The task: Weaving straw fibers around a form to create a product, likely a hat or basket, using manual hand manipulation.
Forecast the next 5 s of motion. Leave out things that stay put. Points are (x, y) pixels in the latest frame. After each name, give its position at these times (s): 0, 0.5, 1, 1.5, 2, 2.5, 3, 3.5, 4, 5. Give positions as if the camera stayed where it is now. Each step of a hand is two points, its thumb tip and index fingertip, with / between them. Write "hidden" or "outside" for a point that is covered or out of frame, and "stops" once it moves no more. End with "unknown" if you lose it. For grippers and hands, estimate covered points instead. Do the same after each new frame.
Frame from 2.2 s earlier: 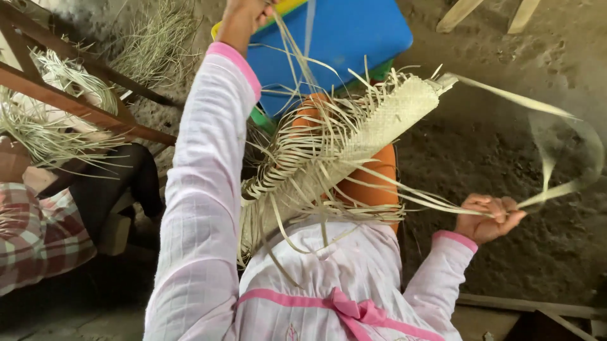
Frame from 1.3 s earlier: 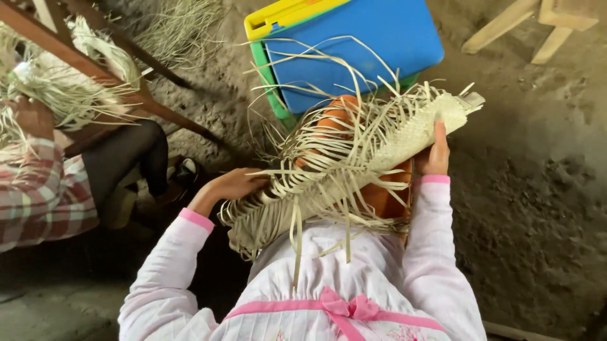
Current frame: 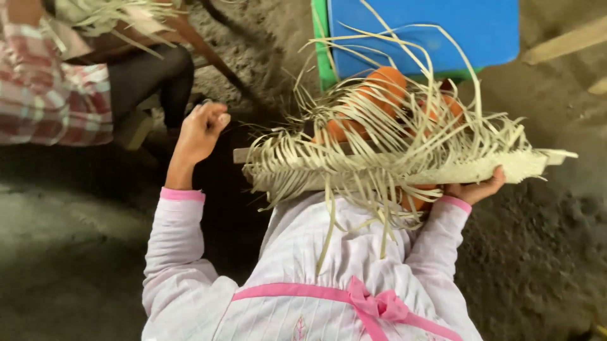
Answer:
woven straw piece wrapped around a wooden stick: (389, 169) (381, 170) (374, 171) (371, 172) (373, 171) (384, 169) (382, 168) (385, 167) (386, 167) (380, 164)
left hand: (225, 117)/(224, 112) (244, 159)/(254, 173) (247, 167)/(255, 169) (243, 178)/(249, 162) (244, 176)/(248, 160) (250, 174)/(253, 152) (270, 190)/(256, 150) (273, 185)/(264, 157) (265, 178)/(255, 153) (262, 191)/(260, 148)
right hand: (500, 169)/(494, 146) (496, 172)/(492, 146) (497, 192)/(487, 152) (486, 176)/(478, 144) (493, 171)/(481, 141) (504, 169)/(485, 144) (503, 174)/(496, 140) (506, 193)/(489, 147) (498, 176)/(493, 158) (477, 164)/(485, 168)

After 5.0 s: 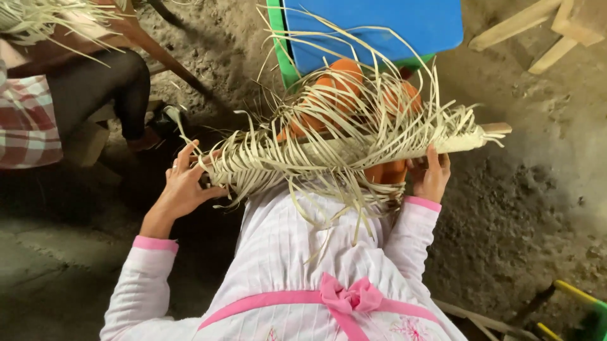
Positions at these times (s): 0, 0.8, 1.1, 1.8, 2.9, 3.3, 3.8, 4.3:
woven straw piece wrapped around a wooden stick: (343, 154) (358, 147) (356, 149) (357, 148) stops
left hand: (227, 196)/(219, 151) (349, 164)/(342, 155) (342, 149)/(333, 154) (341, 152)/(337, 154) (333, 151)/(332, 159) (344, 151)/(337, 161) (347, 153)/(337, 160) (353, 152)/(337, 163)
right hand: (433, 144)/(441, 147) (356, 163)/(357, 150) (368, 151)/(368, 142) (354, 151)/(355, 150) (362, 156)/(363, 153) (344, 178)/(343, 174) (354, 165)/(355, 164) (357, 163)/(357, 172)

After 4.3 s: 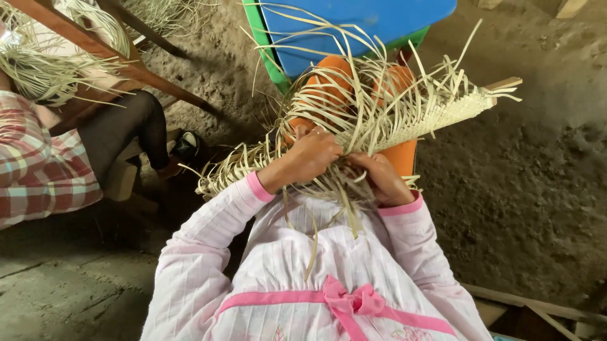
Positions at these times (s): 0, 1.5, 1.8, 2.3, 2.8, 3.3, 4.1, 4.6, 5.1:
right hand: (349, 157)/(350, 166) (346, 164)/(350, 157) (341, 180)/(343, 176) (345, 163)/(345, 166) (376, 139)/(376, 142) (357, 149)/(365, 148) (356, 188)/(358, 180) (347, 161)/(357, 171) (361, 147)/(358, 160)

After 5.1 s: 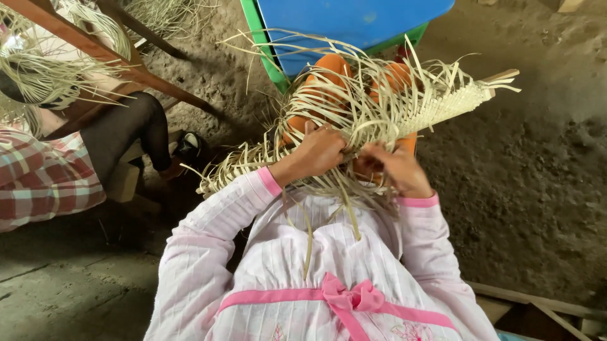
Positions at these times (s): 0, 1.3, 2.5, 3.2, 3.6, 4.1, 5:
woven straw piece wrapped around a wooden stick: (352, 142) (355, 143) (352, 141) (348, 143) (353, 141) (357, 144) (361, 134)
left hand: (339, 154)/(329, 161) (352, 146)/(335, 154) (385, 92)/(384, 92) (364, 27)/(369, 12) (379, 26)/outside (345, 153)/(340, 152) (348, 145)/(355, 136)
right hand: (361, 145)/(359, 159) (359, 157)/(365, 155) (403, 148)/(413, 146) (507, 203)/(562, 234) (481, 164)/(541, 157) (346, 172)/(345, 163) (354, 149)/(362, 138)

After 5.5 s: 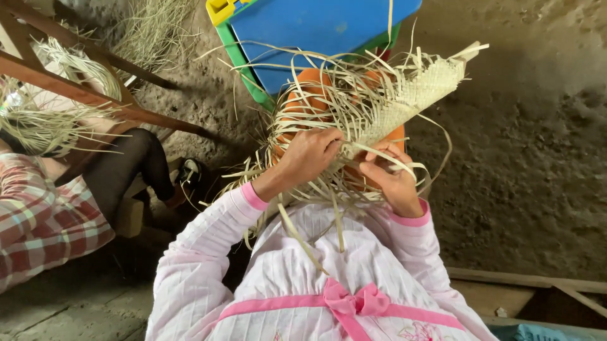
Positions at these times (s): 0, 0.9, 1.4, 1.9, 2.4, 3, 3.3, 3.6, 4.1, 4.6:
woven straw piece wrapped around a wooden stick: (349, 142) (351, 142) (350, 143) (356, 141) (357, 137) (360, 137) (363, 136) (363, 138) stops
left hand: (338, 143)/(343, 143) (343, 144)/(343, 143) (330, 143)/(324, 150) (340, 152)/(343, 141) (346, 153)/(341, 148) (347, 145)/(347, 137) (347, 150)/(347, 150) (354, 153)/(347, 154) (349, 146)/(350, 138) (351, 156)/(353, 154)
right hand: (359, 165)/(367, 153) (361, 193)/(353, 193) (356, 176)/(346, 167) (341, 155)/(344, 143) (376, 158)/(383, 150) (351, 151)/(357, 141) (370, 164)/(372, 161) (389, 181)/(396, 170) (356, 144)/(356, 143) (363, 173)/(371, 160)

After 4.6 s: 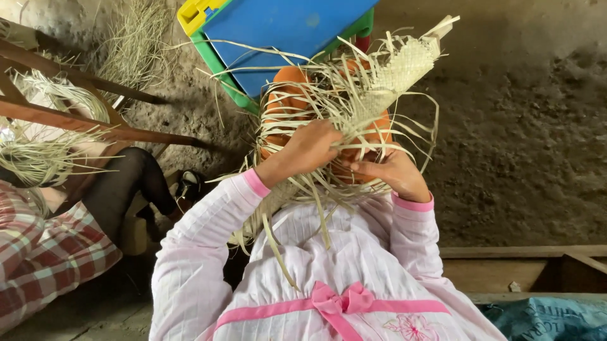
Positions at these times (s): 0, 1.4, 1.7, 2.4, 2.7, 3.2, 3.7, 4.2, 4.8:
woven straw piece wrapped around a wooden stick: (341, 134) (324, 143) (322, 143) (318, 143) (313, 146) (309, 147) (320, 149) (325, 158) (324, 159)
left hand: (335, 151)/(338, 148) (193, 24)/(208, 8) unknown
right hand: (343, 167)/(350, 154) (471, 182)/(475, 193) (459, 166)/(498, 170) (388, 102)/(408, 93) (398, 97)/(404, 97) (420, 38)/(479, 25) (394, 71)/(399, 67) (414, 91)/(402, 76) (411, 92)/(398, 73)

